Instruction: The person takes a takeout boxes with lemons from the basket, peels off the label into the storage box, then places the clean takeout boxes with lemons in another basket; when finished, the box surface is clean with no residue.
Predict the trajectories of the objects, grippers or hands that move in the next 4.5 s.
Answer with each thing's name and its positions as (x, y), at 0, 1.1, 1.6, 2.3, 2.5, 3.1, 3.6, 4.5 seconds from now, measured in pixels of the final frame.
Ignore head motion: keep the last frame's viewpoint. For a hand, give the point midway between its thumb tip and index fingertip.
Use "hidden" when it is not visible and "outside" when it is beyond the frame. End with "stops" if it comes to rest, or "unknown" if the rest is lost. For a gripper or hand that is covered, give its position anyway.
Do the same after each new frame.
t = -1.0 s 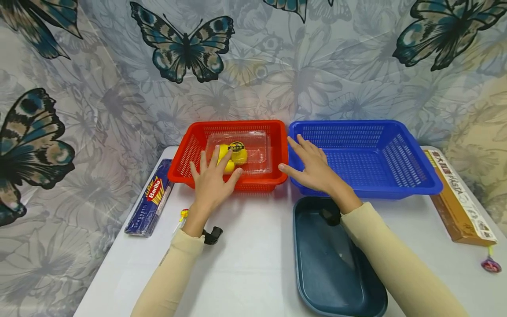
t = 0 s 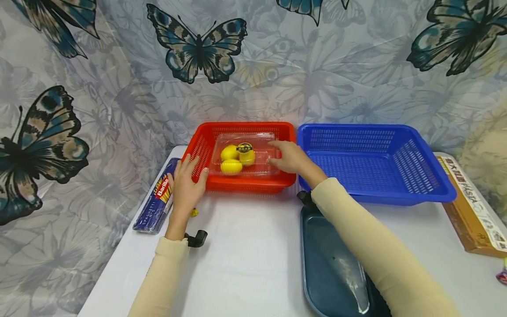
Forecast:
clear plastic takeout box with lemons: (246, 154) (246, 154) (238, 154) stops
round black and gold label sticker: (245, 148) (245, 148) (238, 148) (236, 148) stops
left hand: (208, 163) (196, 171) stops
right hand: (275, 152) (271, 153) (267, 150) (269, 148) (268, 148) stops

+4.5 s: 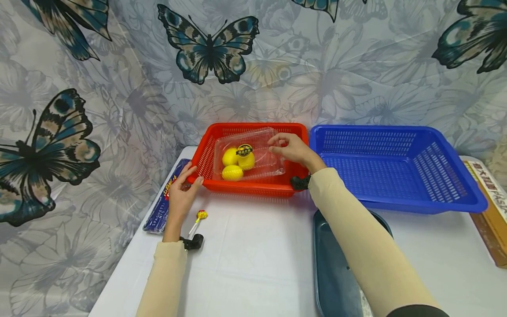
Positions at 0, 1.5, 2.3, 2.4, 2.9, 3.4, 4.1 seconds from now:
clear plastic takeout box with lemons: (248, 155) (256, 144) (271, 156) (273, 160) (272, 196) (269, 223) (264, 232)
round black and gold label sticker: (244, 151) (254, 136) (271, 148) (273, 154) (270, 192) (266, 221) (261, 226)
right hand: (276, 148) (290, 133) (315, 147) (318, 153) (320, 190) (314, 218) (302, 229)

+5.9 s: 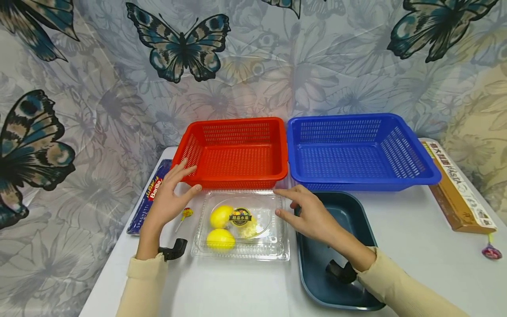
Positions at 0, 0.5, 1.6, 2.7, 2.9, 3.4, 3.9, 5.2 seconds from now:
left hand: (203, 178) (215, 194) (230, 218) unknown
right hand: (282, 204) (275, 197) (243, 215) (242, 223) (243, 223) (243, 219) (245, 214) (252, 208)

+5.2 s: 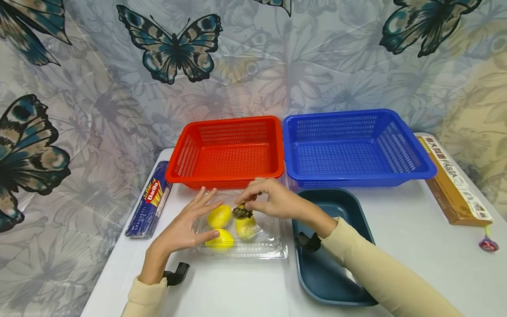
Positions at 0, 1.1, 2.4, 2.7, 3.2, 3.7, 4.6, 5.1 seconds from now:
round black and gold label sticker: (242, 212) (301, 202) (311, 221) stops
right hand: (248, 207) (310, 196) (322, 218) (322, 218) (324, 211) (365, 185) (421, 163) (423, 160)

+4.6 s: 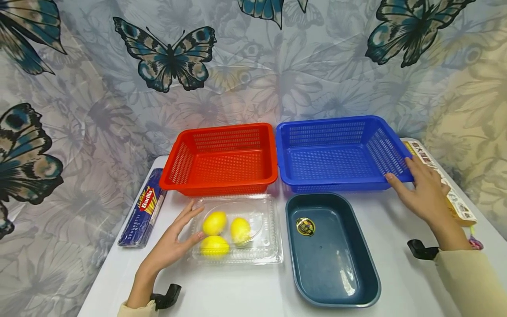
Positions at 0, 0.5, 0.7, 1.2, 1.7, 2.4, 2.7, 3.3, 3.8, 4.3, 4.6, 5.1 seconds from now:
clear plastic takeout box with lemons: (236, 229) (236, 229) (236, 229) (236, 229) (233, 230) (227, 232) (230, 228) (247, 194) (287, 165) (307, 153) (318, 150) (329, 144)
left hand: (209, 222) (208, 220) (208, 219) (210, 220) (207, 219) (200, 217) (200, 213) (211, 185) (250, 157) (277, 146) (289, 141) (304, 133)

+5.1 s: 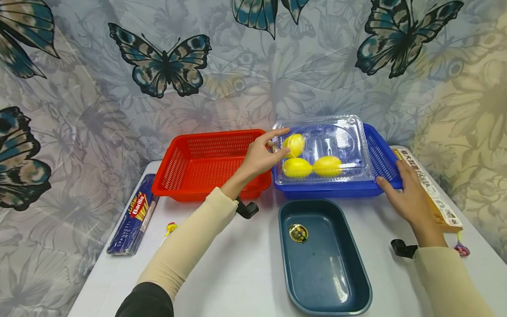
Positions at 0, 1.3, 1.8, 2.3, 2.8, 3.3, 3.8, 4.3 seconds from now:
clear plastic takeout box with lemons: (322, 150) (327, 152) (331, 153) (333, 154) stops
left hand: (297, 139) (312, 140) (313, 142) (313, 145) (314, 145) (316, 145) (309, 146) (266, 148)

